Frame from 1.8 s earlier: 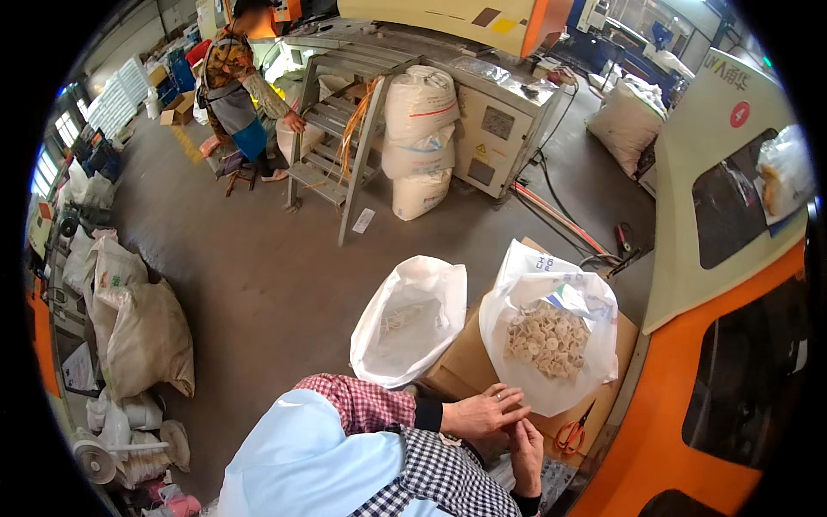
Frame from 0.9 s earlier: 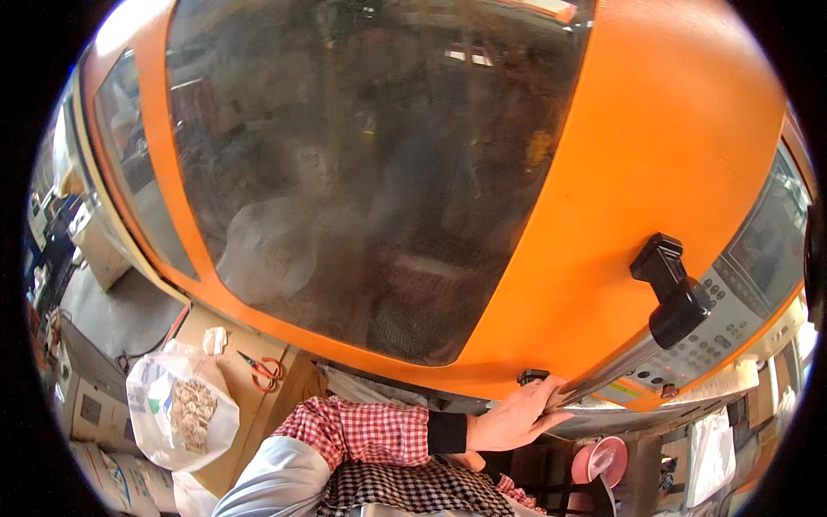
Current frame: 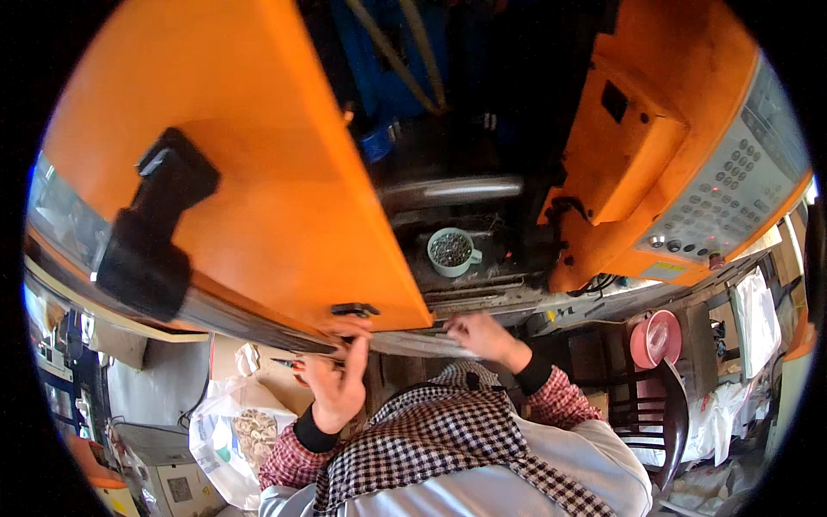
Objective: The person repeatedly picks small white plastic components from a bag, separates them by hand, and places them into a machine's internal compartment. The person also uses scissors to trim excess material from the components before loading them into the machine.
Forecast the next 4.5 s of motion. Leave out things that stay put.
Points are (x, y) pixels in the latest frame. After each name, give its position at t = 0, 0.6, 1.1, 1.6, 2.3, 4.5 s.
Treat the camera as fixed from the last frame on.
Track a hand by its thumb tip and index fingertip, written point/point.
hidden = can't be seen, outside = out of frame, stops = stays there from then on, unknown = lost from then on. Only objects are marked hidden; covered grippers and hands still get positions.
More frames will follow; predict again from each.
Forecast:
orange sliding machine door: (207, 181) (164, 276) (125, 272) stops
white plastic sprue with round parts: hidden hidden hidden hidden (404, 53) (263, 426)
handful of small metal inserts: hidden hidden (449, 248) (441, 253) (442, 256) (329, 436)
left hand: (360, 341)/(358, 332) (225, 332)/(223, 330) (389, 266)/(401, 271) (434, 241)/(442, 240) (445, 251)/(447, 249) (320, 432)/(327, 429)
right hand: (454, 332)/(452, 326) (461, 247)/(455, 242) (453, 249)/(450, 238) (456, 243)/(451, 238) (471, 235)/(467, 230) (284, 428)/(271, 420)

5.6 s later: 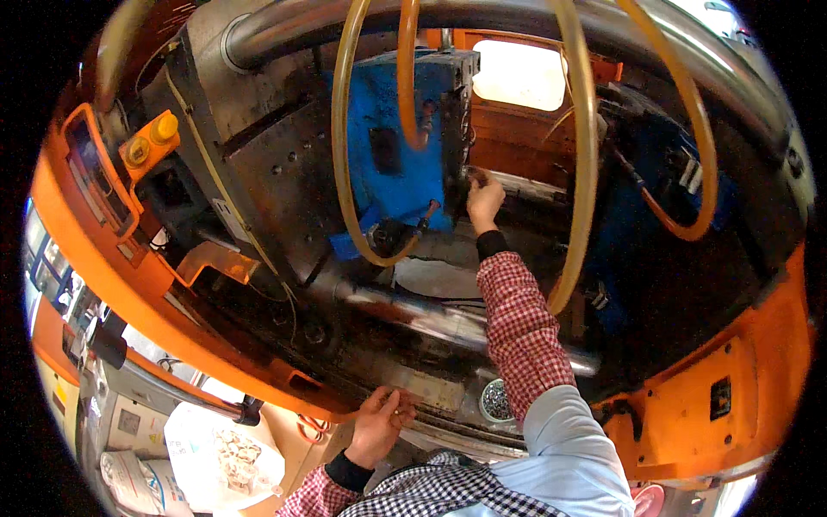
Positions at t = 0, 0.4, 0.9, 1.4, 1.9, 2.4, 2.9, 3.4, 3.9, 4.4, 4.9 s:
handful of small metal inserts: (398, 408) (398, 409) (401, 392) (424, 367) (425, 359) (417, 376) (401, 393) (401, 397) (390, 373) (416, 355) (403, 398)
left hand: (394, 391)/(402, 392) (392, 390)/(401, 391) (395, 369)/(411, 373) (417, 349)/(430, 354) (418, 354)/(428, 350) (415, 361)/(426, 358) (401, 376)/(412, 373) (401, 381)/(410, 377) (389, 349)/(396, 360) (407, 346)/(419, 355) (400, 383)/(412, 379)
right hand: (476, 178)/(481, 170) (470, 171)/(480, 161) (461, 211)/(459, 197) (437, 367)/(428, 354) (439, 364)/(434, 353) (478, 172)/(482, 171) (470, 150)/(479, 147) (465, 159)/(478, 144) (415, 299)/(414, 291) (423, 352)/(422, 344) (471, 130)/(477, 130)

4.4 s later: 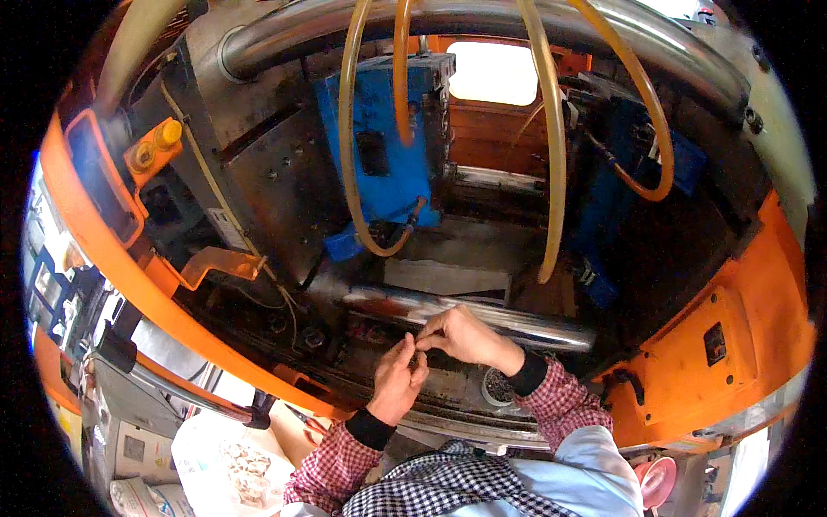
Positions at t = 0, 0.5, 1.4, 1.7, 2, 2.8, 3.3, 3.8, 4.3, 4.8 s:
orange sliding machine door: (162, 323) (162, 323) (162, 323) (162, 323) (162, 323) (162, 323) (162, 323) (173, 241) (385, 153) (516, 261)
handful of small metal inserts: (417, 346) (409, 391) (409, 377) (426, 363) hidden hidden hidden hidden hidden hidden
left hand: (408, 339)/(420, 346) (404, 377)/(415, 372) (404, 358)/(421, 362) (415, 352)/(434, 367) (402, 357)/(432, 362) (389, 381)/(413, 387) (238, 422)/(198, 411) (273, 401)/(278, 398) (487, 496)/(491, 480) (627, 503)/(641, 478)
right hand: (424, 342)/(422, 335) (449, 130)/(455, 129) (423, 281)/(421, 274) (429, 367)/(430, 359) (462, 215)/(463, 209) (446, 112)/(448, 103) (456, 131)/(458, 110) (436, 449)/(432, 433) (426, 466)/(435, 463) (465, 477)/(470, 472)

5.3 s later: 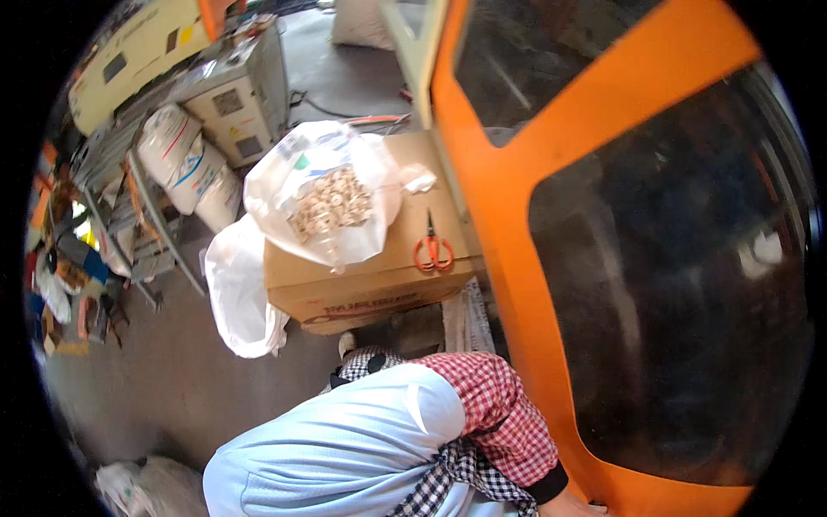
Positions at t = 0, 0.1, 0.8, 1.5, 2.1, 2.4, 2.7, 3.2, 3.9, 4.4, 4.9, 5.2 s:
white plastic sprue with round parts: hidden hidden (332, 235) (273, 235) (324, 277) (275, 232) (282, 232) (282, 234) (301, 232) (273, 225) (294, 228) (289, 228)
left hand: outside outside (299, 276)/(304, 282) (287, 243)/(296, 245) (301, 264)/(301, 248) (291, 243)/(297, 242) (297, 244)/(304, 246) (290, 245)/(295, 248) (287, 249)/(286, 237) (284, 227)/(293, 234) (286, 249)/(287, 236) (285, 256)/(286, 239)
right hand: (456, 378)/(461, 377) (447, 368)/(452, 366) (333, 249)/(339, 247) (314, 249)/(308, 234) (320, 228)/(322, 245) (311, 209)/(317, 206) (302, 249)/(298, 234) (305, 241)/(307, 242) (306, 232)/(311, 243) (304, 243)/(301, 233) (294, 183)/(290, 177) (285, 212)/(280, 211)

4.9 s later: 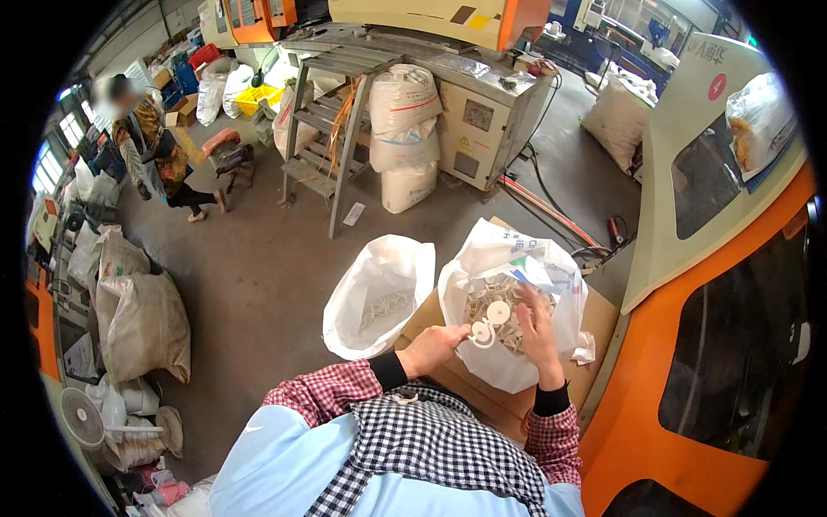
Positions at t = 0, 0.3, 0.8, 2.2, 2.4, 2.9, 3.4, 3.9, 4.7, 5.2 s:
white plastic sprue with round parts: (483, 330) (483, 334) (475, 327) (482, 321) (474, 323) (483, 377) (478, 323) (463, 327) (458, 357) (377, 300)
left hand: (461, 338)/(471, 329) (455, 343)/(469, 332) (466, 329)/(458, 317) (485, 329)/(490, 339) (476, 330)/(480, 341) (471, 367)/(482, 359) (475, 336)/(475, 336) (464, 340)/(467, 352) (437, 362)/(446, 350) (369, 317)/(371, 303)
right hand: (521, 305)/(520, 290) (496, 326)/(491, 319) (491, 331)/(500, 316) (497, 359)/(504, 338) (500, 363)/(502, 343) (503, 343)/(496, 350) (488, 337)/(482, 333) (479, 346)/(475, 341) (467, 343)/(462, 347) (549, 322)/(544, 336)

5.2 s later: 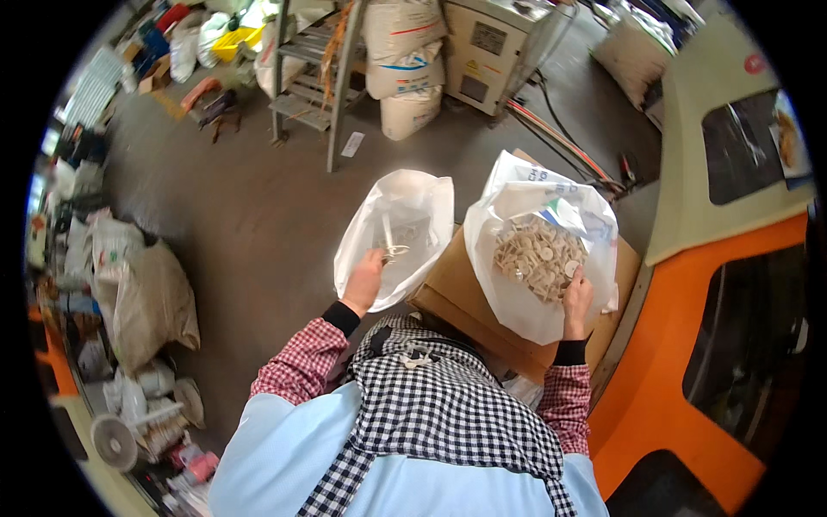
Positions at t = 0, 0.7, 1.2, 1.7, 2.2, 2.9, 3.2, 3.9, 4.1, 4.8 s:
orange sliding machine door: (653, 485) (653, 485) hidden hidden (746, 455) (729, 372) stops
handful of small metal inserts: hidden hidden hidden hidden hidden hidden outside outside outside (542, 461)
left hand: (385, 268)/(387, 253) outside outside outside (618, 502)/(624, 495) (632, 486)/(657, 484) (571, 516)/outside (565, 516)/outside (565, 515)/outside (550, 467)/(545, 468)
right hand: (577, 271)/(570, 284) (497, 423)/(496, 421) (469, 475)/(465, 473) (493, 480)/(501, 479) outside (531, 514)/(539, 513) outside outside outside outside

